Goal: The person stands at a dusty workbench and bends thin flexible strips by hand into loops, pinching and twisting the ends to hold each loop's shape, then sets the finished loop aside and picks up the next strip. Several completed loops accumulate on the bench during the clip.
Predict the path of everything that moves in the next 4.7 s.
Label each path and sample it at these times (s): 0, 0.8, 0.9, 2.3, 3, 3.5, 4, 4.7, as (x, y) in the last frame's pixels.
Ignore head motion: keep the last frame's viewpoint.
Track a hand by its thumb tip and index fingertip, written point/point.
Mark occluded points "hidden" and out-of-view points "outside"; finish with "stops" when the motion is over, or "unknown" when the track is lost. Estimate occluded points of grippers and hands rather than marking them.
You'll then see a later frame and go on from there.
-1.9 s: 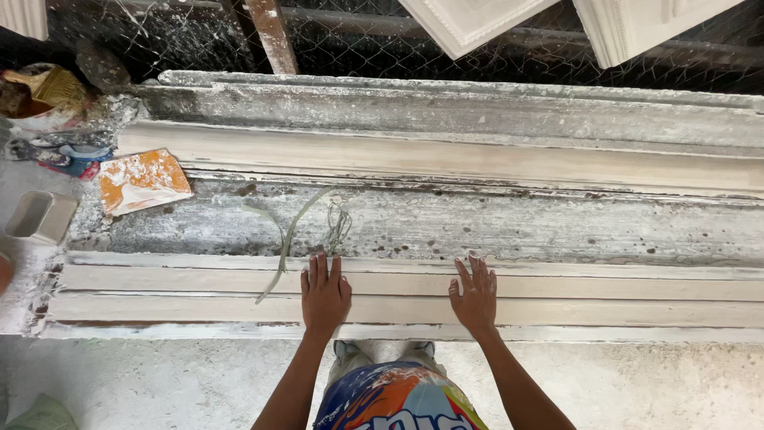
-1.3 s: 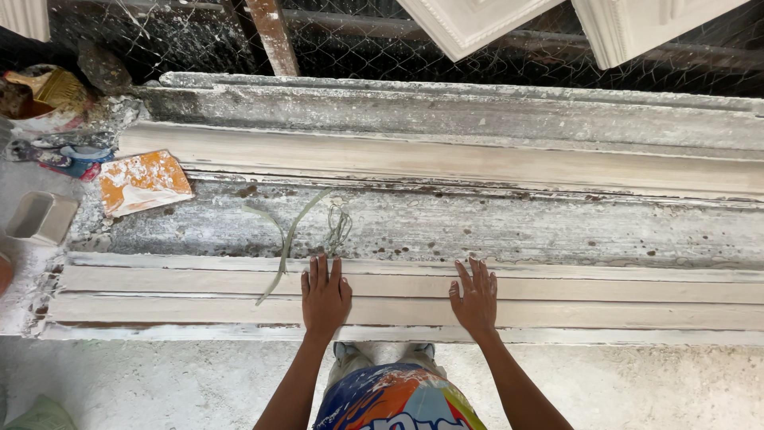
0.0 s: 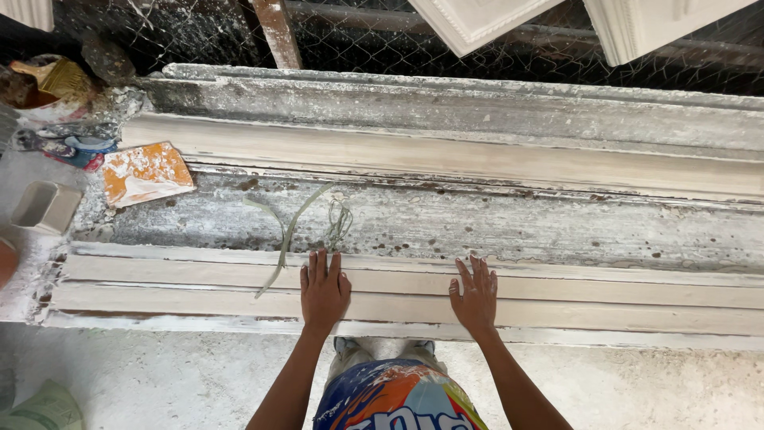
bunch of thin green loops: (338, 223) (338, 226) (338, 226) (387, 249) (407, 245) (440, 228) (558, 143) outside
left hand: (343, 272)/(337, 250) (343, 262)/(337, 251) (343, 262)/(335, 249) (383, 246)/(382, 244) (402, 245)/(392, 254) (432, 232)/(429, 236) (551, 147)/(545, 144) outside
right hand: (452, 277)/(457, 253) (453, 281)/(457, 260) (453, 283)/(457, 261) (385, 248)/(390, 239) (415, 233)/(417, 218) (456, 216)/(462, 201) (579, 185)/(567, 167) (635, 215)/(618, 203)

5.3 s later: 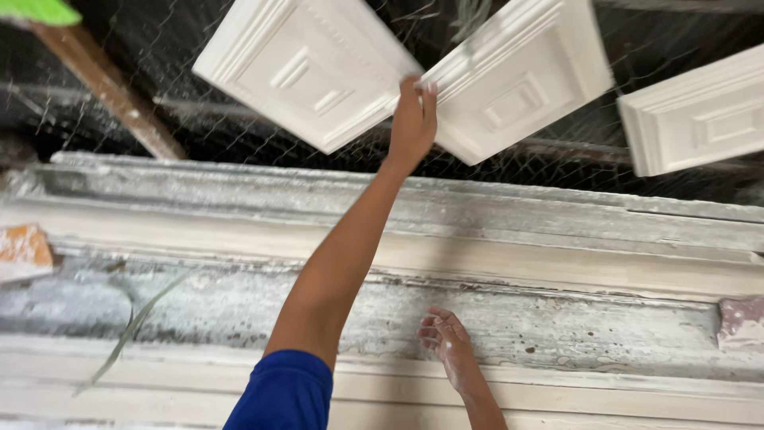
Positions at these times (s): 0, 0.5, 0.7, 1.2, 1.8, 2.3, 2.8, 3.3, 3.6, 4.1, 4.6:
pale green flexible strip: (146, 311) (146, 311) (146, 311) (163, 300) (179, 319) (162, 326) (155, 329) (146, 353) (131, 368) (149, 352) (142, 345)
left hand: (436, 72)/(426, 65) (286, 364)/(282, 345) (215, 336)/(210, 320) (156, 324)/(152, 319) (148, 364)/(168, 349) (152, 333)/(158, 330) (150, 348)/(148, 344) (156, 361)/(162, 349) (157, 358)/(165, 356) (162, 357)/(166, 348) (133, 349)/(139, 331)
right hand: (438, 319)/(430, 310) (350, 373)/(346, 368) (314, 368)/(311, 365) (233, 360)/(233, 356) (213, 330)/(214, 339) (190, 334)/(197, 326) (178, 337)/(189, 331) (182, 338)/(180, 342) (178, 338)/(175, 334) (181, 341)/(184, 341) (182, 338)/(187, 340)

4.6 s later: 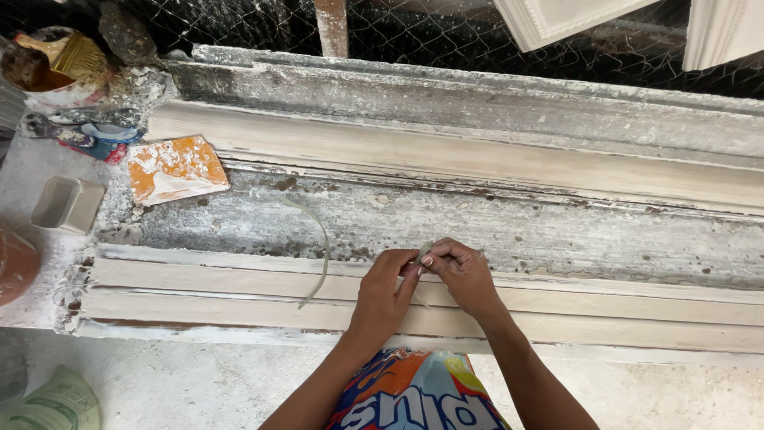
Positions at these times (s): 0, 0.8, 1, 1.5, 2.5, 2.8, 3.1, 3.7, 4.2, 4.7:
pale green flexible strip: (419, 268) (411, 284) (413, 276) (417, 260) (417, 280) (418, 285) (420, 288) (581, 314) (448, 283) (465, 276)
thin green strand: hidden hidden hidden hidden hidden hidden hidden (401, 246) (402, 223) (402, 223)
left hand: (414, 271)/(414, 254) (408, 262)/(413, 256) (406, 263)/(409, 254) (410, 262)/(409, 253) (408, 256)/(409, 254) (411, 261)/(407, 253) (415, 261)/(407, 255) (381, 208)/(377, 202) (444, 262)/(441, 250) (456, 257)/(453, 253)
right hand: (426, 259)/(425, 261) (430, 252)/(430, 253) (427, 263)/(427, 247) (420, 262)/(416, 261) (420, 257)/(421, 258) (418, 258)/(432, 268) (420, 256)/(432, 262) (654, 265)/(648, 269) (452, 255)/(448, 256) (458, 258)/(460, 257)

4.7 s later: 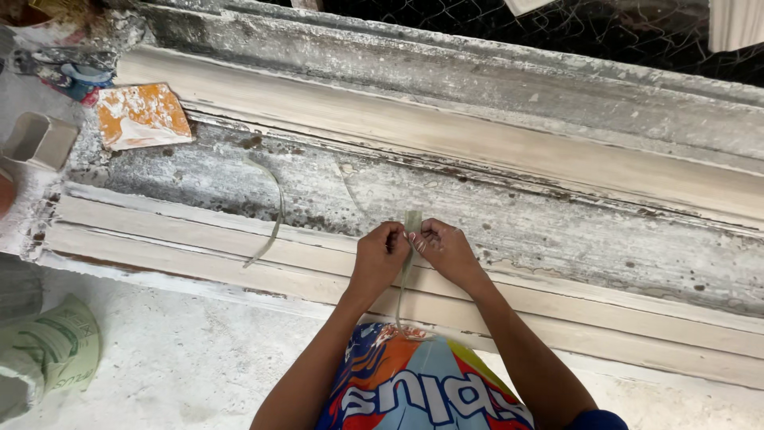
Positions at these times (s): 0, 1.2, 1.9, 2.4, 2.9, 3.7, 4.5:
pale green flexible strip: (408, 257) (460, 242) (427, 255) (425, 256) (487, 219) (459, 236) (442, 228)
thin green strand: hidden hidden hidden hidden (393, 199) (381, 210) (381, 210)
left hand: (404, 236)/(403, 232) (355, 172)/(338, 153) (420, 235)/(421, 229) (423, 236)/(419, 226) (397, 207)/(400, 206) (437, 255)/(434, 228) (431, 232)/(443, 243)
right hand: (410, 238)/(416, 237) (474, 227)/(469, 222) (429, 237)/(432, 235) (427, 237)/(432, 232) (515, 222)/(514, 221) (479, 216)/(472, 223) (453, 220)/(435, 224)

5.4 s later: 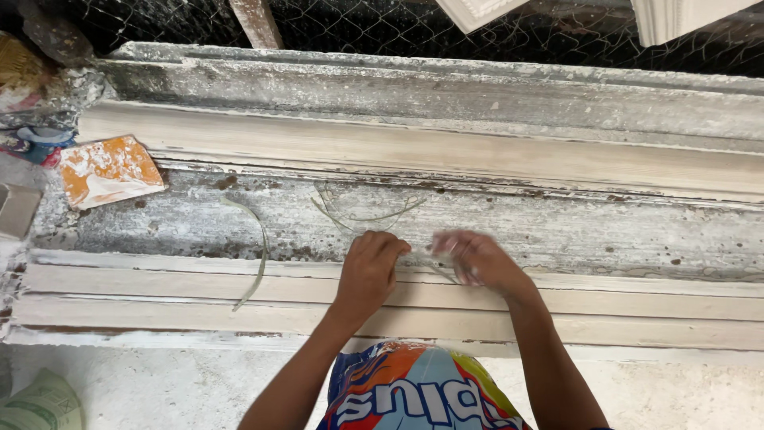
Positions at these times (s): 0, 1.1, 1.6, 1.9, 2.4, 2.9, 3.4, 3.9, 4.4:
pale green flexible strip: (434, 265) (432, 247) (436, 268) (431, 259) (439, 255) (435, 252) (435, 253) (441, 254) (447, 266)
left hand: (393, 253)/(402, 245) (435, 291)/(441, 286) (432, 278)/(436, 273) (425, 249)/(431, 255) (434, 264)/(437, 255) (427, 255)/(430, 254) (431, 254)/(430, 251) (438, 261)/(440, 248) (434, 266)/(441, 260)
right hand: (451, 242)/(437, 239) (438, 276)/(428, 273) (436, 270)/(440, 269) (434, 254)/(437, 250) (440, 258)/(450, 258) (436, 252)/(436, 246) (436, 255)/(439, 251) (447, 256)/(448, 252) (432, 269)/(427, 254)

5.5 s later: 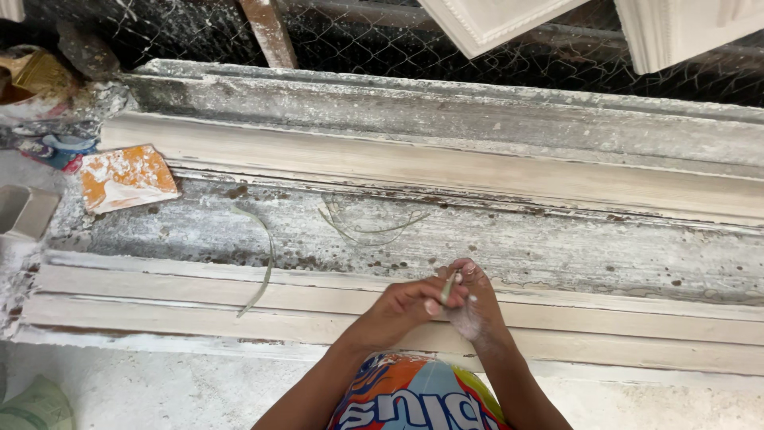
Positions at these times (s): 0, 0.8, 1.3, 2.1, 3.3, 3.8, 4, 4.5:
pale green flexible strip: (449, 287) (434, 290) (424, 274) (386, 260) hidden (311, 234) stops
thin green strand: (340, 231) (340, 231) (340, 231) (340, 231) (340, 231) (339, 236) (310, 251) (288, 301)
left hand: (433, 308)/(446, 304) (431, 320)/(435, 319) (394, 274)/(402, 276) (391, 261)/(384, 249) (350, 296)/(354, 298) (323, 263)/(314, 252) (331, 273)/(340, 273) (287, 255)/(304, 265)
right hand: (472, 265)/(458, 268) (448, 273)/(452, 277) (448, 271)/(451, 276) (420, 294)/(424, 293) (399, 274)/(395, 272) (378, 261)/(383, 262) (368, 276)/(373, 280) (354, 295)/(346, 292)

